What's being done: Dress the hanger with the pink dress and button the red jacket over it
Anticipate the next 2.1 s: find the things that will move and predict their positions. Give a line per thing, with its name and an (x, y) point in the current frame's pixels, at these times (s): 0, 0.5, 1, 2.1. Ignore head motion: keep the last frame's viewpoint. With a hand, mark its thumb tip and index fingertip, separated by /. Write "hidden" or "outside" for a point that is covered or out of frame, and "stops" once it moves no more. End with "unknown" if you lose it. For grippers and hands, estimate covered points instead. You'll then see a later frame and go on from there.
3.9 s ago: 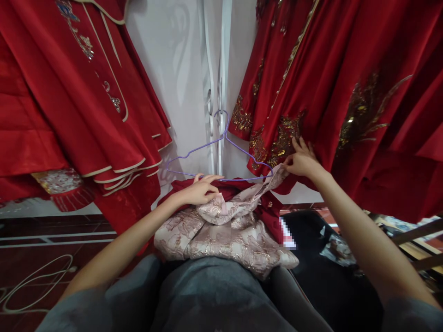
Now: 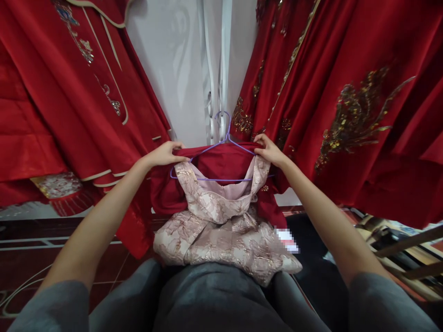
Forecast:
short red jacket: (221, 164) (223, 166) (223, 168) (221, 174)
left hand: (190, 159)/(185, 155) (171, 155)/(175, 149) (185, 175)/(184, 169) (220, 181)/(217, 178)
right hand: (254, 151)/(254, 142) (288, 159)/(280, 153) (264, 175)/(263, 167) (230, 187)/(228, 175)

